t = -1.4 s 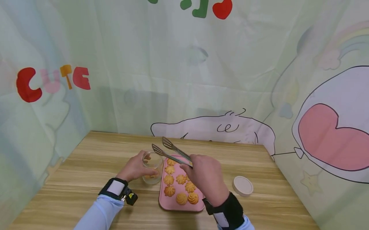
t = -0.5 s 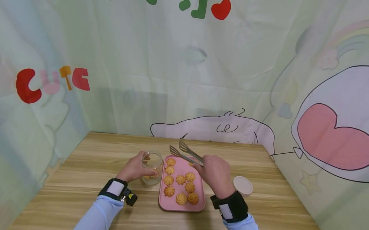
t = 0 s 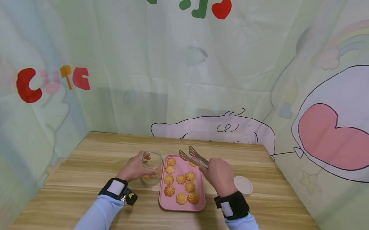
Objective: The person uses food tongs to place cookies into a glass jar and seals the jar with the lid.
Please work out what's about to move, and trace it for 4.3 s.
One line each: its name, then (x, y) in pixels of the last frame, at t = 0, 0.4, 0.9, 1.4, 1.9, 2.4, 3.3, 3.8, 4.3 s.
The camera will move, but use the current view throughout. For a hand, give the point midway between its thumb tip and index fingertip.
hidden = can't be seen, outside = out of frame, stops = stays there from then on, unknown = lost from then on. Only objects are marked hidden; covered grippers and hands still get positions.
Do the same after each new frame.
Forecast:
metal food tongs: (197, 160) (200, 163) (201, 164) (200, 167) (200, 168) (200, 168) (196, 160) (192, 154) (183, 153)
golden piped cookie: (192, 164) (192, 164) (192, 164) (192, 164) (193, 164) (193, 163) (185, 154) (179, 147) (170, 144)
right hand: (209, 170) (211, 173) (212, 175) (209, 178) (209, 179) (209, 178) (207, 172) (203, 167) (196, 166)

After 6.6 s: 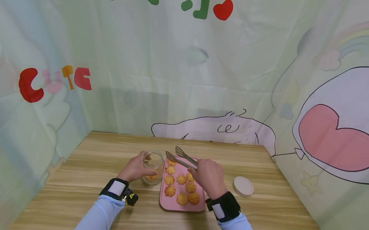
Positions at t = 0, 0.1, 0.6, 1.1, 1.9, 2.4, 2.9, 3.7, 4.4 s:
metal food tongs: (186, 160) (186, 161) (183, 165) (186, 165) (196, 168) (196, 168) (196, 167) (192, 160) (180, 154)
golden piped cookie: (172, 163) (172, 163) (173, 161) (178, 160) (187, 163) (187, 163) (186, 163) (181, 152) (167, 146)
right hand: (198, 172) (198, 173) (194, 176) (198, 175) (206, 180) (206, 179) (207, 178) (204, 171) (193, 167)

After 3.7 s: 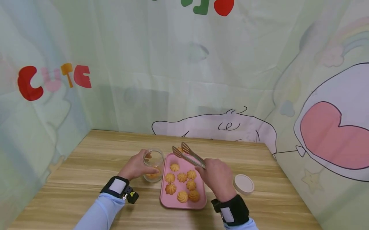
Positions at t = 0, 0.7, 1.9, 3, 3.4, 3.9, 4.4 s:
metal food tongs: (193, 158) (181, 153) (177, 153) (190, 165) (189, 168) (187, 171) (188, 171)
golden piped cookie: (181, 150) (167, 144) hidden hidden hidden hidden hidden
right hand: (204, 169) (194, 165) (191, 166) (203, 177) (201, 179) (199, 182) (198, 183)

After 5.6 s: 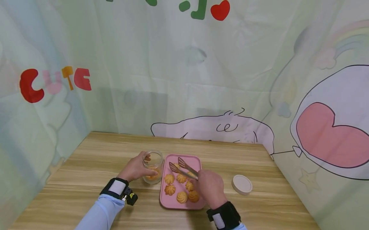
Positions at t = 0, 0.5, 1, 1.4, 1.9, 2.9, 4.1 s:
metal food tongs: (188, 171) (189, 165) (187, 160) (185, 156) (177, 153) (186, 156) (201, 170)
golden piped cookie: (176, 167) (177, 160) (174, 154) (171, 149) (162, 147) hidden hidden
right hand: (199, 182) (201, 177) (200, 173) (197, 165) (191, 167) (198, 167) (213, 182)

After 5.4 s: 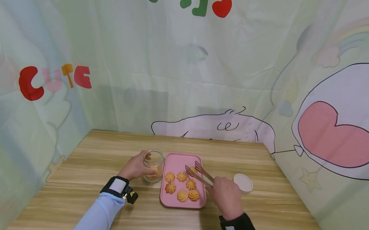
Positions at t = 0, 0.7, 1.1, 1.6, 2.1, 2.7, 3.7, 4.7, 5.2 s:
metal food tongs: (203, 176) (201, 174) (201, 173) (201, 171) (202, 167) (200, 161) (188, 153) (177, 155) (187, 155)
golden piped cookie: (193, 171) (192, 168) (191, 167) (190, 164) (191, 160) (188, 153) (172, 144) hidden hidden
right hand: (214, 189) (212, 188) (210, 186) (211, 183) (212, 180) (210, 173) (200, 166) (190, 165) (198, 164)

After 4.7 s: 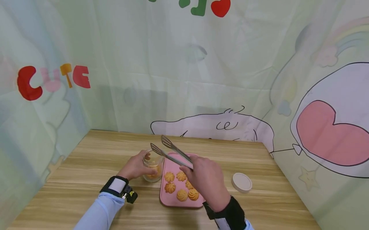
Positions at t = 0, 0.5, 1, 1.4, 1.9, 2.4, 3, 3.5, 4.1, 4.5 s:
metal food tongs: (176, 155) (186, 154) (192, 161) (193, 171) (194, 177) (195, 177) (195, 176) (195, 176) (195, 171) (194, 168)
golden piped cookie: (181, 176) (181, 176) (181, 176) (181, 176) (181, 176) (184, 174) (184, 172) (184, 171) (183, 167) (182, 164)
right hand: (189, 164) (197, 163) (203, 174) (206, 184) (206, 190) (207, 192) (206, 190) (206, 189) (206, 184) (206, 180)

